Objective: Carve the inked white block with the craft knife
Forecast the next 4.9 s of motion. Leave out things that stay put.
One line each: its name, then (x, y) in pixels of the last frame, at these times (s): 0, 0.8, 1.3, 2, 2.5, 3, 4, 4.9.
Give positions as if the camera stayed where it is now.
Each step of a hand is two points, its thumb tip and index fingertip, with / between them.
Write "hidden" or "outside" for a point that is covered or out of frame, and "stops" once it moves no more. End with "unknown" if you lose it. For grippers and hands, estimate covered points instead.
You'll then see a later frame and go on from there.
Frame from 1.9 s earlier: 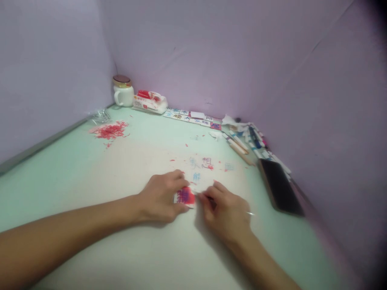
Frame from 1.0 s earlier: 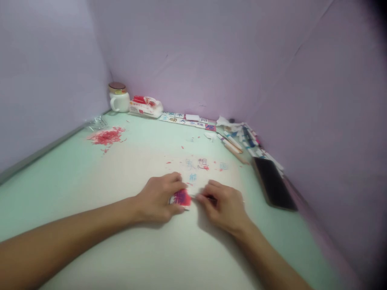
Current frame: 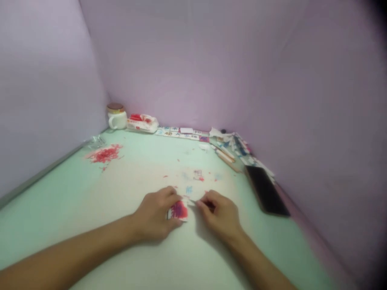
metal craft knife: (207, 206) (208, 213) (206, 212) (207, 211) (211, 213) (212, 213) (212, 213) (211, 210)

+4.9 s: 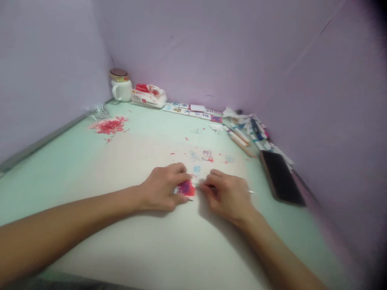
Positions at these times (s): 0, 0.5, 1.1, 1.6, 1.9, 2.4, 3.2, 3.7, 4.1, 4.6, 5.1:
inked white carving block: (186, 188) (185, 188) (185, 189) (185, 189) (185, 189) (185, 189) (185, 188) (185, 189) (186, 186) (185, 179) (185, 186)
metal craft knife: (220, 188) (219, 188) (219, 189) (219, 190) (219, 189) (218, 191) (218, 192) (217, 193) (224, 186) (233, 183) (220, 192)
left hand: (187, 197)/(192, 183) (186, 197)/(192, 183) (187, 197)/(192, 184) (187, 197)/(192, 184) (188, 196)/(192, 183) (188, 197)/(192, 182) (187, 197)/(192, 182) (187, 197)/(192, 181) (189, 192)/(194, 176) (188, 187)/(192, 174) (188, 197)/(191, 180)
right hand: (204, 185)/(209, 192) (204, 186)/(210, 193) (203, 187)/(210, 194) (203, 187)/(207, 194) (203, 188)/(207, 195) (205, 190)/(211, 197) (204, 192)/(210, 199) (205, 192)/(209, 199) (211, 183)/(213, 190) (220, 176)/(221, 184) (206, 185)/(208, 192)

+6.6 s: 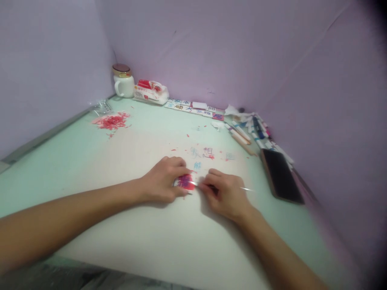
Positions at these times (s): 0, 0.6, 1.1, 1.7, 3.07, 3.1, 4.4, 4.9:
metal craft knife: (218, 186) (216, 187) (219, 185) (216, 191) (214, 189) (215, 190) (229, 176) (219, 183)
right hand: (204, 185)/(208, 192) (203, 185)/(207, 193) (207, 183)/(210, 189) (202, 184)/(206, 191) (202, 190)/(206, 197) (202, 191)/(207, 198) (216, 174)/(215, 171) (210, 181)/(209, 183)

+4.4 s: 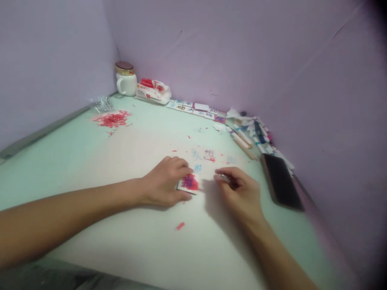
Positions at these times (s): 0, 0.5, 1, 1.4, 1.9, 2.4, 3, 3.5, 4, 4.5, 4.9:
inked white carving block: (189, 183) (189, 181) (186, 182) (190, 172) (184, 180) stops
metal craft knife: (230, 180) (219, 186) (219, 190) (227, 183) (215, 185) (216, 188) (215, 188) (217, 187) (216, 186) (218, 186) (219, 189)
left hand: (189, 196)/(194, 178) (189, 193)/(190, 177) (188, 191)/(189, 176) (183, 179)/(190, 165) (184, 189)/(186, 175) stops
right hand: (217, 177)/(215, 174) (210, 184)/(210, 186) (208, 185)/(207, 185) (215, 178)/(214, 179) (208, 183)/(206, 184) (206, 183)/(205, 185) (204, 183)/(205, 187) (203, 182)/(204, 188) (202, 183)/(203, 190) (205, 185)/(208, 193) (205, 186)/(209, 194)

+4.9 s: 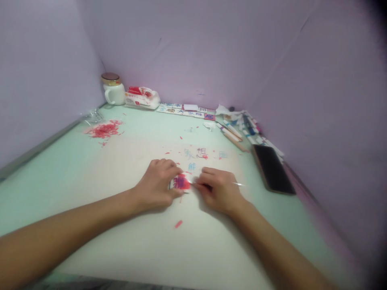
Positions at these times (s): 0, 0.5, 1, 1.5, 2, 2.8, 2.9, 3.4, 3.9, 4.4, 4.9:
inked white carving block: (180, 182) (180, 183) (181, 183) (182, 183) (182, 185) (180, 183) (180, 179) (179, 180) (178, 179) (170, 160) (179, 168)
metal craft knife: (213, 184) (212, 188) (213, 187) (214, 187) (212, 186) (217, 178) (217, 171) (209, 170) (212, 178) (207, 175) (207, 173)
left hand: (182, 190)/(183, 177) (183, 191)/(182, 177) (181, 194)/(186, 177) (182, 194)/(186, 177) (182, 194)/(186, 178) (175, 193)/(181, 183) (176, 193)/(181, 181) (181, 192)/(180, 178) (178, 186)/(180, 171) (167, 168)/(162, 149) (175, 175)/(175, 157)
right hand: (200, 183)/(204, 191) (201, 189)/(204, 195) (202, 185)/(202, 188) (199, 185)/(201, 189) (200, 182)/(202, 187) (217, 173)/(210, 173) (214, 171)/(210, 170) (208, 167)/(204, 166) (208, 172)/(205, 175) (207, 173)/(205, 172) (209, 170)/(203, 170)

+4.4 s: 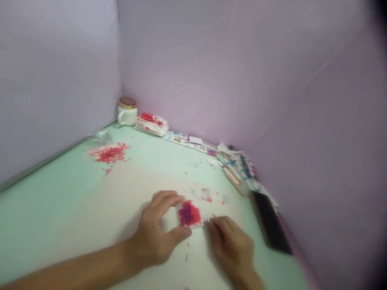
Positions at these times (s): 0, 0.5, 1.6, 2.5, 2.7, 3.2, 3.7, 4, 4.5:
inked white carving block: (189, 214) (193, 219) (185, 207) (188, 230) stops
metal craft knife: (216, 227) (217, 225) (212, 191) (216, 230) (217, 230) (218, 234) (221, 235) (221, 238) (223, 240)
left hand: (184, 223)/(182, 200) (188, 226)/(191, 207) (178, 215)/(178, 199) (189, 240)/(192, 224) stops
right hand: (217, 225)/(214, 222) (219, 222)/(213, 220) (191, 196)/(195, 188) (213, 228)/(208, 227) (214, 228)/(206, 222) (210, 230)/(205, 228) (208, 231)/(204, 235) (207, 233)/(205, 239) (209, 236)/(207, 243)

